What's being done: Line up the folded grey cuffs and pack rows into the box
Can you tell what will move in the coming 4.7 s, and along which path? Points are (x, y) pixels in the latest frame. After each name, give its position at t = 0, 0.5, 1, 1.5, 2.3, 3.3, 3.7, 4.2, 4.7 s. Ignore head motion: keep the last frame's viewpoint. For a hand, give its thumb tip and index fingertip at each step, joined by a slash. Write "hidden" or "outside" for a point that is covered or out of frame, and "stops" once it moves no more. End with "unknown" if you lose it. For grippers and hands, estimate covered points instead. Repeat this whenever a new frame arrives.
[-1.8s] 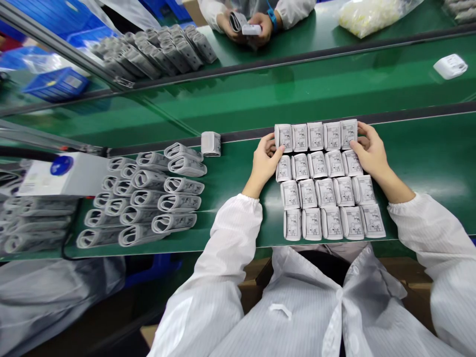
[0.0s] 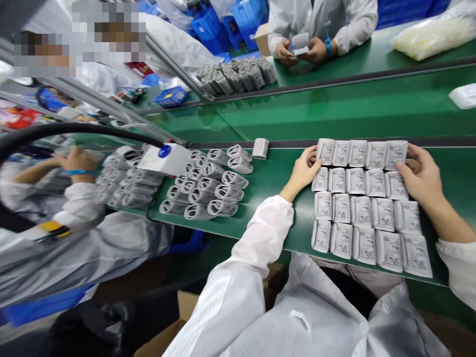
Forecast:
right hand: (388, 164)/(401, 143) (390, 163)/(396, 143) (392, 162)/(399, 141) (394, 161)/(398, 143) (402, 160)/(409, 146) (396, 164)/(401, 149) (394, 162)/(406, 146) (399, 159)/(409, 146) (400, 161)/(410, 146)

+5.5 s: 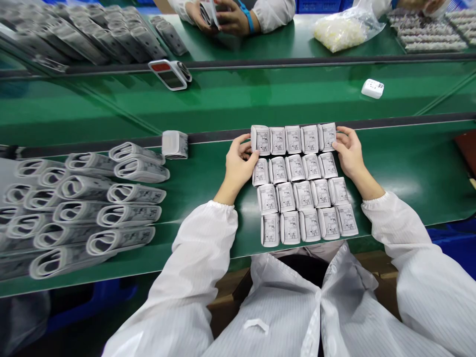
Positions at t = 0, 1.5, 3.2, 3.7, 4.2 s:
row of folded grey cuffs: (299, 139) (292, 140) (269, 136) stops
folded grey cuff: (260, 140) (253, 141) (197, 139) hidden hidden
left hand: (262, 151)/(251, 137) (266, 148)/(247, 120) (197, 139)/(187, 120) unknown
right hand: (330, 145)/(336, 130) (316, 147)/(320, 121) (323, 145)/(324, 140) stops

